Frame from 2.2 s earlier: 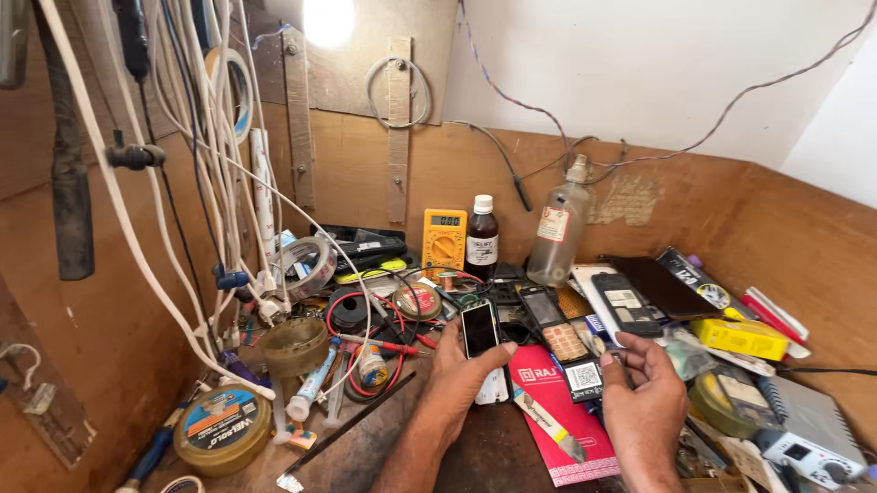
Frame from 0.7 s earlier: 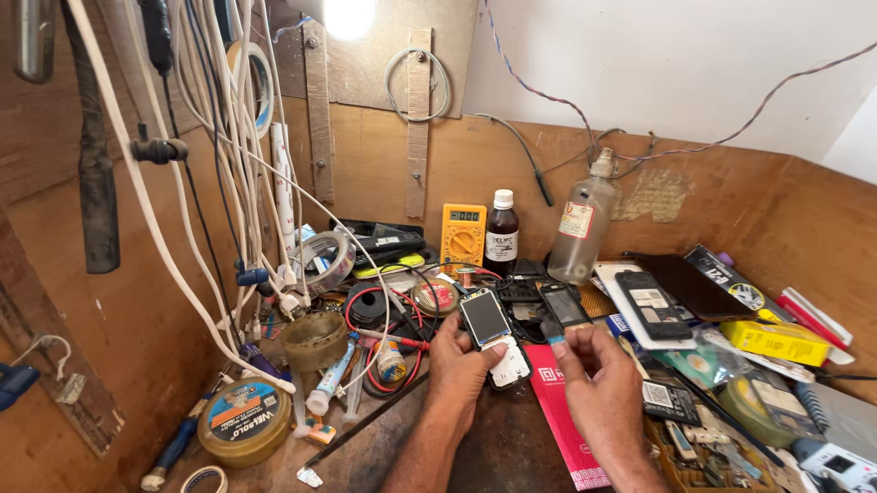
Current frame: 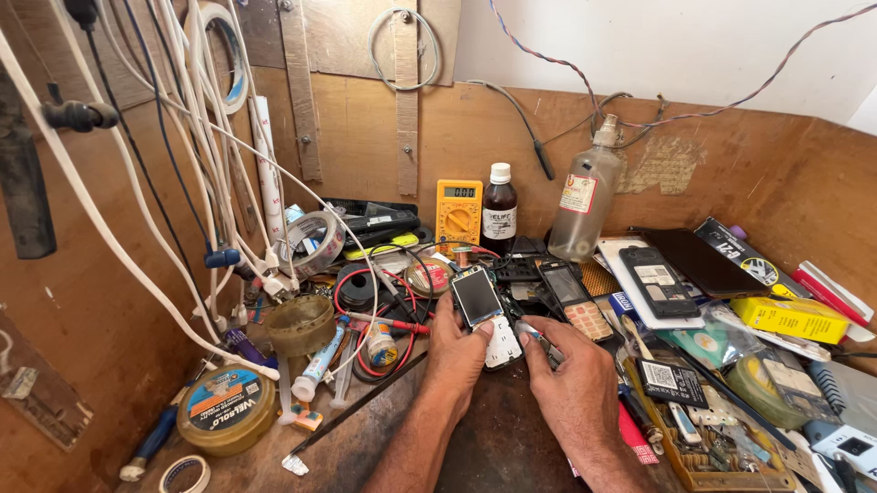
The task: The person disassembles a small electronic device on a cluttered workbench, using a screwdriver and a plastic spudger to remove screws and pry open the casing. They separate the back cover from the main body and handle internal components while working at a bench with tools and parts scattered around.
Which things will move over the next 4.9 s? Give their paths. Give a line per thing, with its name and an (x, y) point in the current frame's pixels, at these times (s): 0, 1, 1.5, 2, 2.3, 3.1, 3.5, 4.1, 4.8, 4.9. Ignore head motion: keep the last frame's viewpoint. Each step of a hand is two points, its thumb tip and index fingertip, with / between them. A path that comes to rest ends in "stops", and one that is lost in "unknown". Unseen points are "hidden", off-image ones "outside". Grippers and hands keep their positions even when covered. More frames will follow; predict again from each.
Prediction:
phone circuit board with screen: (486, 318) (487, 323) (488, 324) (478, 326) (472, 326) (477, 340) (475, 341) (478, 340) (514, 355) (518, 357)
black phone back housing: hidden hidden hidden hidden (481, 325) (494, 327) (502, 328) (519, 323) stops
metal tweezers: (544, 349) (538, 346) (540, 345) (533, 348) (532, 355) (557, 344) (561, 340) (572, 338) (579, 344) (583, 342)
left hand: (490, 328)/(471, 283) (502, 333)/(486, 281) (509, 328)/(490, 283) (503, 329)/(486, 291) (481, 319)/(484, 290) (450, 305)/(491, 289) (448, 304)/(486, 290) (451, 303)/(490, 300) (517, 321)/(530, 310) (520, 324)/(533, 312)
right hand: (524, 337)/(528, 320) (523, 347)/(520, 333) (525, 344)/(521, 332) (518, 343)/(515, 333) (509, 349)/(514, 331) (533, 347)/(542, 327) (538, 342)/(550, 326) (551, 343)/(565, 341) (536, 330)/(537, 324) (537, 329)/(538, 324)

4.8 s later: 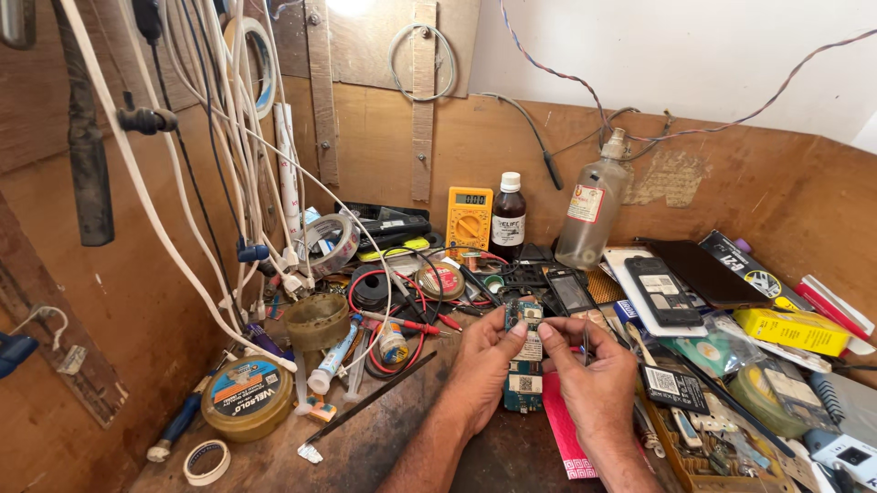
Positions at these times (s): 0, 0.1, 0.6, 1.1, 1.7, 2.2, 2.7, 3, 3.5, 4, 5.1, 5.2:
phone circuit board with screen: (523, 355) (528, 357) (532, 363) (532, 362) (494, 355) (498, 355) (496, 328) (500, 329) (496, 328) (492, 333) (512, 336) (512, 336)
metal tweezers: (586, 345) (590, 344) (585, 341) (586, 341) (599, 346) (584, 346) (554, 351) (559, 358) (559, 357) (539, 367) (571, 352) (569, 352)
left hand: (527, 322)/(540, 312) (530, 324)/(543, 314) (530, 329)/(544, 310) (529, 328)/(545, 313) (501, 318)/(505, 318) (503, 318)/(507, 316) (459, 289)/(488, 268) (462, 285)/(493, 263) (459, 288)/(484, 264) (467, 290)/(480, 277) (500, 314)/(496, 294) (515, 329)/(497, 303)
right hand: (546, 331)/(546, 326) (546, 330)/(547, 326) (545, 334)/(554, 334) (546, 333)/(555, 332) (567, 330)/(571, 337) (555, 334)/(559, 343) (522, 356)/(520, 360) (525, 357)/(521, 368) (525, 354)/(520, 359) (494, 382)/(512, 343) (546, 347)/(538, 350) (544, 350)/(538, 352)

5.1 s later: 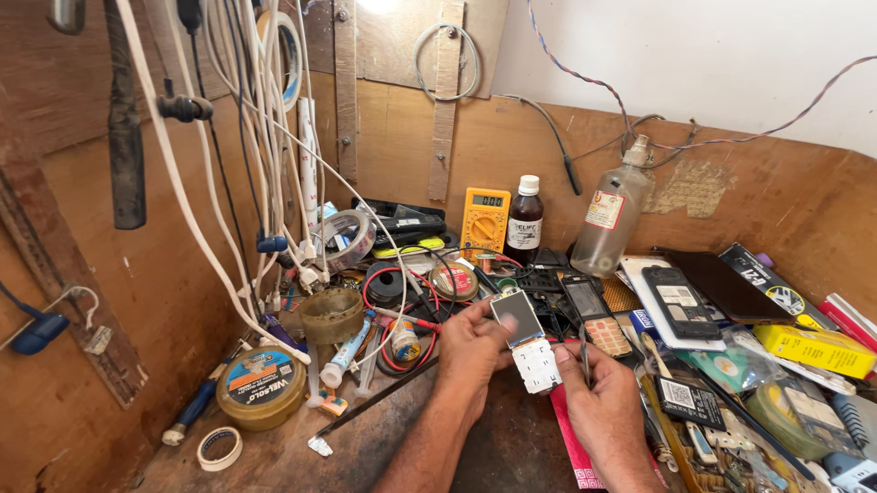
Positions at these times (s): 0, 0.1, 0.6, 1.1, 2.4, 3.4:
phone circuit board with screen: (526, 341) (526, 341) (517, 342) (513, 329) (517, 326) (506, 320)
left hand: (515, 318)/(511, 298) (530, 334)/(512, 307) (484, 305)/(502, 317) (481, 301)/(492, 300) (485, 300)/(501, 297) (483, 299)/(506, 285)
right hand: (560, 353)/(551, 356) (558, 356)/(551, 359) (551, 354)/(541, 358) (566, 347)/(548, 358) (548, 356)/(547, 346) (558, 363)/(595, 329)

